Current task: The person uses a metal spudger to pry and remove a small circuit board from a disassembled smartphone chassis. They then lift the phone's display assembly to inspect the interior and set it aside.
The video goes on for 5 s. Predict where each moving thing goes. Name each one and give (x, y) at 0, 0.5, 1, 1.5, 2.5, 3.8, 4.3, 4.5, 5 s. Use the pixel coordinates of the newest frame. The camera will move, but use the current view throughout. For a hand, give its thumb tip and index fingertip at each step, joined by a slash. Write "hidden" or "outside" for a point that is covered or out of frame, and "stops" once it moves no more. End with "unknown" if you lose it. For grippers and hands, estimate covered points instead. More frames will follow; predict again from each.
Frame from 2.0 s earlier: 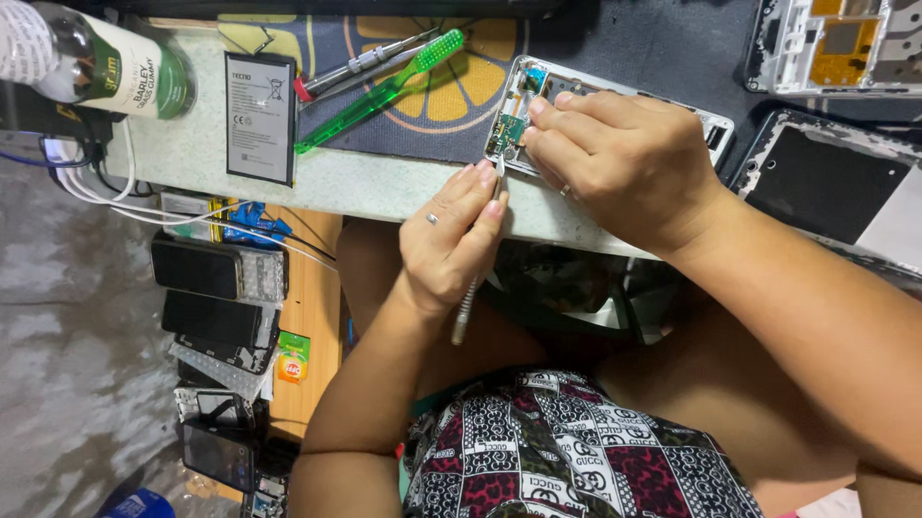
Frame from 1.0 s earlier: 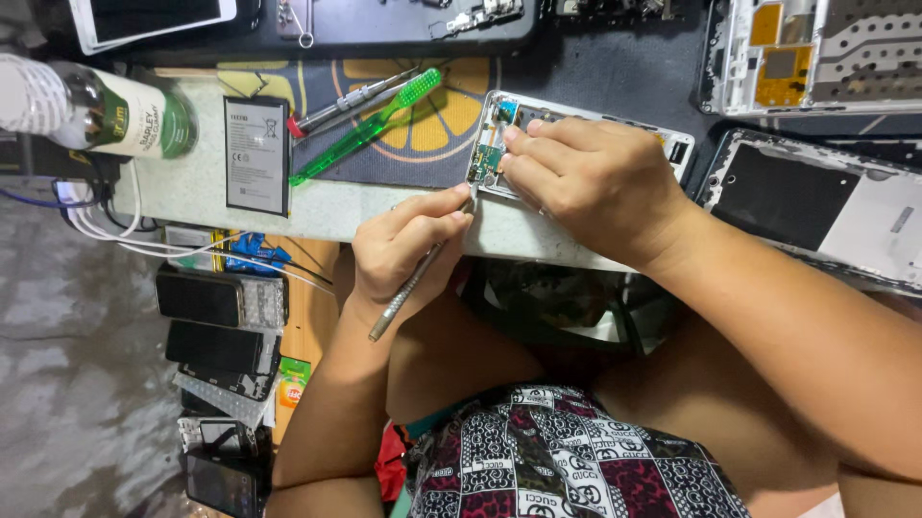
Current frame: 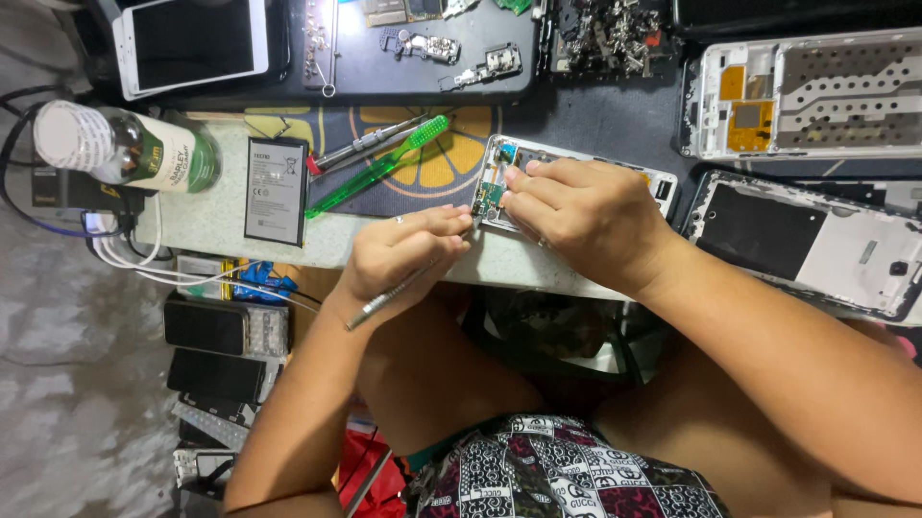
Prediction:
metal spudger with blade tip: (408, 281) (431, 296) (453, 301) (451, 303) (459, 299) (455, 302) (453, 305) (455, 303) (462, 301)
left hand: (460, 245)/(453, 244) (471, 250)/(462, 252) (483, 244)/(479, 245) (482, 250)/(473, 254) (487, 247)/(480, 251) (481, 252)/(472, 256) stops
right hand: (518, 209)/(512, 197) (526, 213)/(515, 198) (519, 212)/(512, 194) (529, 209)/(512, 193) (532, 217)/(524, 193) (523, 226)/(536, 196) (511, 208)/(520, 175) (514, 194)/(512, 171) (502, 196)/(500, 173)

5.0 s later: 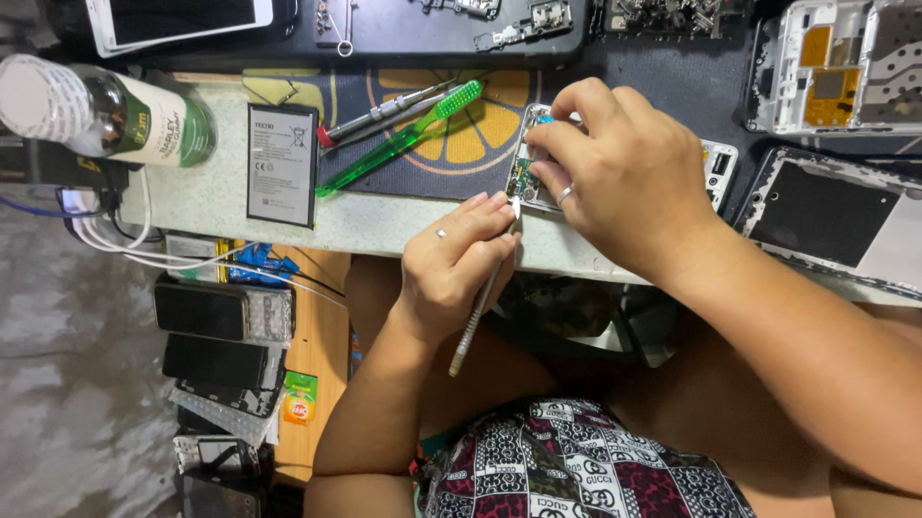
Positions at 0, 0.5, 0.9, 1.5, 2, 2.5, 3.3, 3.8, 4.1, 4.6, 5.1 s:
metal spudger with blade tip: (487, 288) (491, 288) (491, 292) (489, 289) (489, 292) (483, 290) (470, 287) (524, 333) (376, 273) (436, 235) (447, 313)
white smartphone chassis: (622, 168) (622, 168) (622, 168) (622, 168) (622, 168) (622, 168) (616, 175) (569, 169) (544, 168) (526, 182) (519, 185)
small green circuit board: (524, 176) (524, 176) (524, 176) (524, 176) (524, 176) (524, 176) (524, 176) (579, 71) (585, 101) (594, 137) (584, 146)
left hand: (514, 238)/(507, 236) (522, 231)/(513, 235) (522, 234)/(513, 236) (517, 239)/(511, 237) (517, 239)/(511, 240) (516, 237)/(506, 241) (509, 229)/(491, 236) (576, 298)/(538, 255) (463, 222)/(465, 203) (441, 173)/(467, 141) (506, 296)/(521, 220)
right hand: (534, 172)/(533, 146) (538, 162)/(541, 140) (536, 151)/(547, 141) (536, 152)/(539, 140) (540, 148)/(566, 93) (540, 148)/(552, 116) (594, 233)/(586, 153) (542, 230)/(596, 110) (612, 177)/(674, 81) (624, 184)/(625, 116) (629, 176)/(600, 143)

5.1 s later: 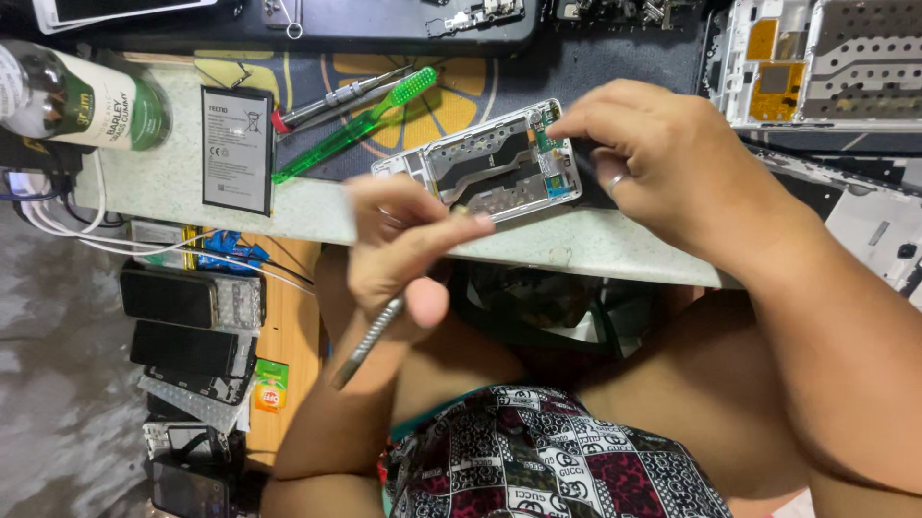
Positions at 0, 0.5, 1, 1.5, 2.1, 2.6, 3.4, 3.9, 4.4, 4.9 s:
metal spudger with blade tip: (396, 305) (452, 256) (496, 274) (493, 271) (529, 241) (494, 271) (503, 278) (499, 276) stops
small green circuit board: (546, 132) (545, 151) (544, 154) (544, 154) (548, 151) (546, 155) stops
left hand: (455, 288)/(476, 208) (491, 221)/(491, 205) (525, 237)/(534, 215) (521, 233)/(534, 213) (546, 235)/(545, 228) (519, 240)/(532, 223) (534, 225)/(531, 217) (523, 224)/(525, 217) (531, 222)/(523, 222) (528, 220)/(520, 223)
right hand: (592, 164)/(561, 130) (566, 162)/(573, 147) (568, 161)/(571, 146) (566, 162)/(570, 147) (567, 162)/(575, 144) (565, 159)/(574, 148) (562, 164)/(571, 150) (561, 166)/(567, 148) stops

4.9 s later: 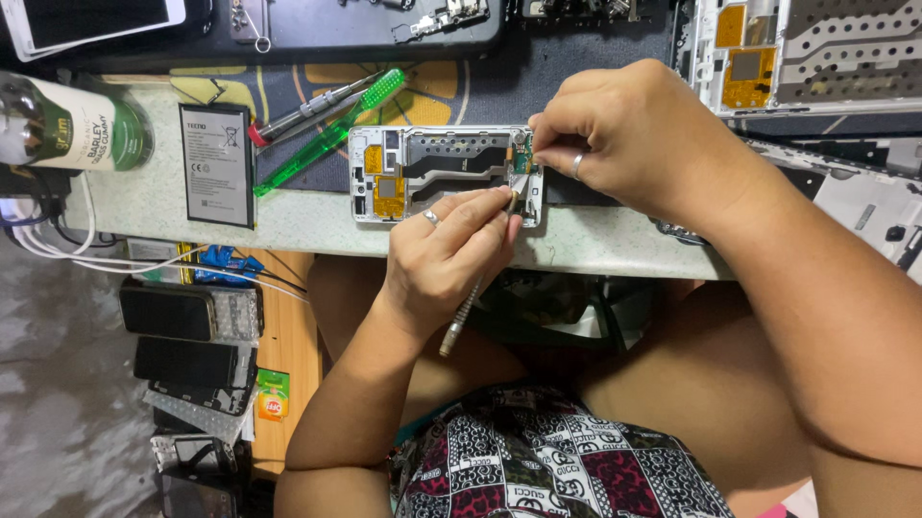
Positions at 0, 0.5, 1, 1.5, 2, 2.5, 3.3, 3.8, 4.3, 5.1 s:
metal spudger with blade tip: (483, 268) (479, 271) (485, 273) (482, 273) (484, 263) (500, 269) (506, 264) (509, 257) (500, 258) (494, 262)
right hand: (543, 159)/(543, 139) (544, 159)/(544, 138) (544, 157)/(544, 139) (544, 160)/(544, 142) (544, 157)/(544, 137) (546, 156)/(546, 139) (539, 182)/(524, 140) (536, 170)/(544, 159) (534, 163)/(545, 153) (547, 169)/(540, 154)

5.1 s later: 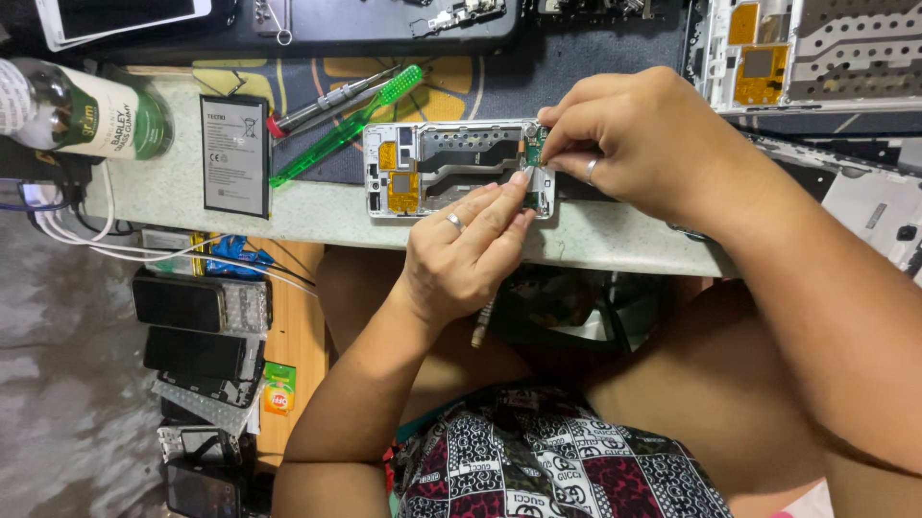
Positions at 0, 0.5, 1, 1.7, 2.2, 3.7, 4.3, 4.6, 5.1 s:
left hand: (526, 220)/(517, 215) (521, 209)/(520, 197) (529, 211)/(532, 190) (526, 191)/(520, 195) (522, 213)/(526, 200) (533, 192)/(521, 196) (531, 202)/(526, 202) (528, 203)/(522, 207) (531, 207)/(520, 209)

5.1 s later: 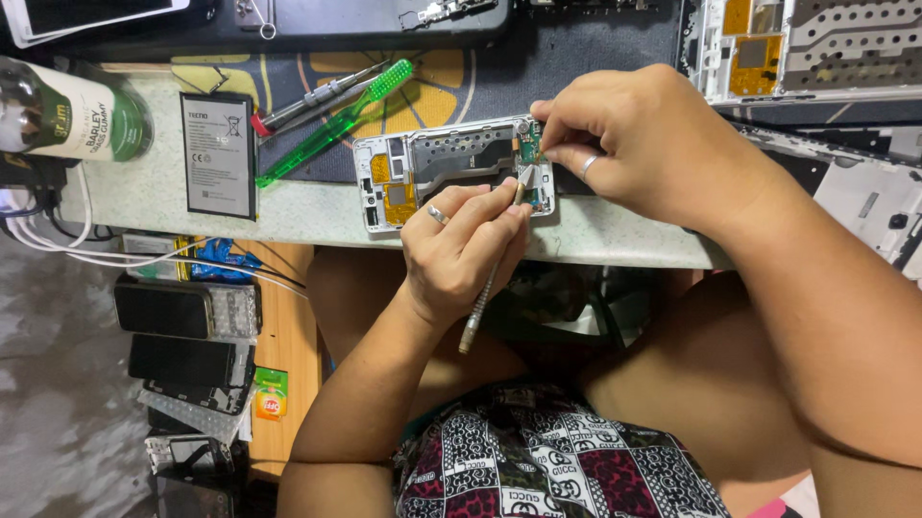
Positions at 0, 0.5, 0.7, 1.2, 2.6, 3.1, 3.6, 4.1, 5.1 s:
metal spudger with blade tip: (496, 265) (502, 259) (506, 258) (507, 250) (499, 248) (503, 244) (503, 242) (504, 240) (491, 181)
small green circuit board: (529, 145) (528, 145) (527, 146) (527, 144) (523, 140) (525, 137) (537, 91) stops
left hand: (525, 204)/(515, 206) (529, 202)/(524, 198) (533, 204)/(527, 195) (535, 190)/(521, 189) (518, 194)/(512, 192) (517, 196)/(510, 185) (513, 194)/(509, 184) (516, 192)/(510, 187) (527, 122)/(513, 101)
right hand: (556, 157)/(553, 137) (552, 156)/(550, 133) (555, 157)/(548, 131) (552, 150)/(552, 130) (547, 163)/(552, 142) (550, 159)/(553, 141) (549, 108)/(559, 91) (546, 84)/(551, 84) (554, 86)/(550, 84)

